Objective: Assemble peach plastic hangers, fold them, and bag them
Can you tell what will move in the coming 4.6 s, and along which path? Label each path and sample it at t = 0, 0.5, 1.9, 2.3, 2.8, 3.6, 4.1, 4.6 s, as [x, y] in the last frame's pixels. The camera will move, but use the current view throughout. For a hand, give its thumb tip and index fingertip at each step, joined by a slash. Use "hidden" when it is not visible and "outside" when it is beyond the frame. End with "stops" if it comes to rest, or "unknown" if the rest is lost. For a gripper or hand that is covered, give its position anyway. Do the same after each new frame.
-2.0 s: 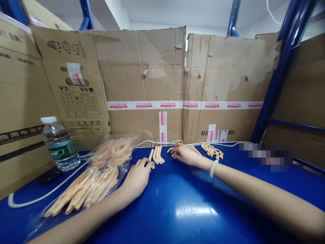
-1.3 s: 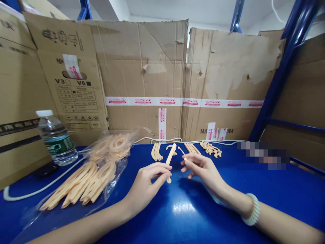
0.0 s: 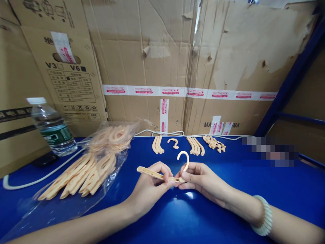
peach hanger arm: [155, 174] [157, 179] [157, 165] [156, 165] [153, 163] [157, 165] [156, 163] [158, 165]
peach hanger hook: [185, 159] [184, 162] [179, 157] [178, 157] [175, 156] [171, 166] [178, 158] [173, 154]
peach hanger arm: [192, 145] [192, 145] [192, 145] [191, 145] [184, 141] [185, 159] [194, 161] [193, 170]
left hand: [176, 180]/[166, 184] [178, 184]/[168, 189] [179, 179]/[168, 169] [178, 178]/[167, 168] [179, 177]/[167, 168] [179, 185]/[170, 177] [177, 178]/[167, 171] [155, 155]/[149, 152]
right hand: [180, 174]/[181, 177] [177, 179]/[182, 179] [188, 152]/[184, 151] [192, 146]/[188, 147] [191, 153]/[192, 149] [178, 183]/[181, 181] [174, 184]/[183, 176] [199, 169]/[200, 168]

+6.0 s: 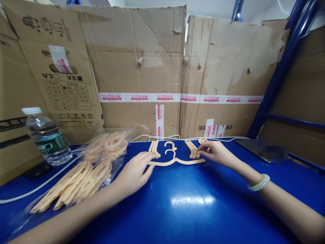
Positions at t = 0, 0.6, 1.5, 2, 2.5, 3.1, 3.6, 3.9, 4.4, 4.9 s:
peach hanger arm: [151, 147] [151, 148] [174, 165] [163, 159] [153, 171] [155, 180] [153, 176] [155, 172] [154, 169] [153, 170]
peach hanger hook: [170, 144] [173, 146] [179, 151] [187, 149] [179, 160] [179, 164] [181, 164] [183, 167] [174, 160] [172, 161]
peach hanger arm: [190, 149] [190, 149] [190, 149] [190, 149] [190, 149] [190, 149] [190, 149] [190, 149] [190, 146] [191, 141]
left hand: [152, 165]/[159, 158] [154, 158]/[155, 154] [176, 174]/[177, 171] [170, 171]/[163, 157] [173, 182]/[165, 179] [174, 186]/[167, 189] [174, 184]/[166, 184] [174, 182]/[165, 169] [175, 182]/[167, 176] [174, 182]/[167, 177]

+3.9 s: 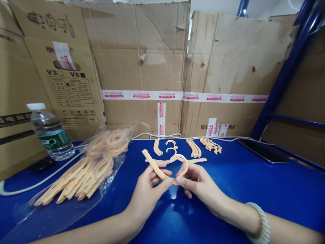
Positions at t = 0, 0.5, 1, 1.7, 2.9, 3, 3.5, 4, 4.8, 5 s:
peach hanger arm: [156, 169] [155, 166] [154, 167] [152, 166] [144, 158] [149, 164] [162, 167] stops
peach hanger hook: [184, 164] [175, 158] [173, 158] [171, 161] [165, 148] [172, 148] [175, 153] stops
peach hanger arm: [192, 148] [192, 145] [192, 139] [188, 158] [184, 166] [187, 166] [192, 166] stops
left hand: [175, 180]/[166, 166] [176, 179]/[168, 174] [175, 179]/[167, 175] [175, 179]/[166, 173] [162, 163]/[157, 162] [157, 159]/[152, 160] [169, 188]/[174, 173] [171, 190]/[173, 171] [169, 195]/[177, 195] [169, 192]/[175, 195]
right hand: [173, 179]/[179, 179] [191, 154]/[187, 153] [197, 138]/[194, 139] [178, 174]/[176, 170] [190, 168]/[190, 164] [194, 165]/[194, 163] [200, 167]/[200, 167] [199, 164]/[197, 163] [189, 193]/[186, 194] [192, 194]/[189, 196]

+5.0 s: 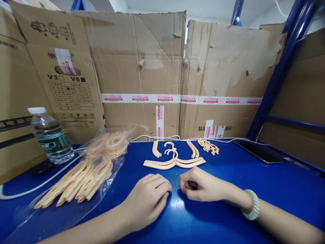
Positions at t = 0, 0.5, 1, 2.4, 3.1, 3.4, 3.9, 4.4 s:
peach hanger arm: [154, 149] [154, 149] [154, 149] [150, 152] [143, 159] [158, 148] [169, 169] [154, 170]
peach hanger hook: [170, 144] [170, 144] [170, 144] [171, 138] [180, 146] [181, 146] [189, 146] [178, 158]
left hand: [167, 192]/[173, 195] [163, 196]/[163, 205] [163, 192]/[162, 202] [157, 155]/[160, 149] [147, 157]/[148, 154] [152, 151]/[158, 152] [173, 178]/[170, 162] [170, 177]/[165, 176]
right hand: [189, 194]/[186, 196] [187, 198]/[190, 200] [187, 197]/[190, 200] [172, 140]/[171, 138] [186, 150]/[184, 147] [189, 146]/[186, 147] [183, 160]/[182, 158] [176, 171]/[176, 175]

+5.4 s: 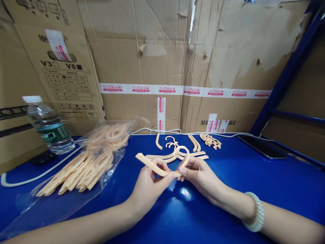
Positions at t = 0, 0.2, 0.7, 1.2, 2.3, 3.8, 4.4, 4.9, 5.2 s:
peach hanger arm: [154, 167] [158, 162] [157, 160] [156, 160] [155, 159] [160, 166] [153, 154] [157, 162] [163, 165]
peach hanger hook: [186, 154] [186, 155] [178, 152] [177, 152] [174, 157] [172, 163] [163, 151] [178, 149] [176, 151]
peach hanger arm: [194, 143] [194, 143] [194, 143] [194, 138] [187, 154] [189, 160] [188, 166] [192, 169] [192, 167]
left hand: [176, 174]/[167, 173] [175, 171]/[165, 160] [179, 172]/[167, 163] [178, 171]/[167, 163] [177, 174]/[167, 167] [177, 181]/[171, 178] [162, 156]/[163, 158] [151, 155]/[140, 145] [166, 177]/[172, 167]
right hand: [177, 170]/[182, 172] [176, 171]/[182, 171] [191, 146]/[187, 146] [193, 141]/[191, 142] [179, 173]/[177, 161] [175, 182]/[179, 176] [193, 168]/[192, 163] [198, 169]/[198, 167] [199, 168]/[200, 166]

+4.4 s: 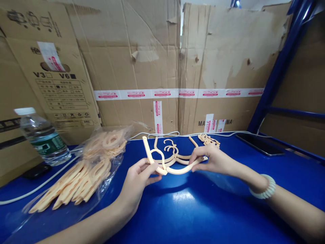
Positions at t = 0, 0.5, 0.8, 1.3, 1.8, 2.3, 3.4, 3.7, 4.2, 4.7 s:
peach hanger arm: [150, 159] [155, 167] [161, 170] [157, 167] stops
peach hanger hook: [160, 156] [175, 152] [174, 155] [174, 151] stops
peach hanger arm: [186, 169] [191, 172] [191, 170] [190, 164] stops
left hand: [159, 161]/[161, 163] [148, 160]/[137, 151] [165, 183]/[171, 172] [174, 194]/[174, 169] [173, 195]/[178, 177] [169, 195]/[170, 206] [157, 196]/[169, 197] [157, 195]/[168, 197] [153, 196]/[166, 202] [155, 195]/[168, 199]
right hand: [192, 171]/[191, 166] [198, 172]/[198, 170] [199, 171]/[200, 169] [198, 162]/[199, 162] [191, 176]/[191, 178] [187, 187]/[186, 190] [186, 190]/[184, 193] stops

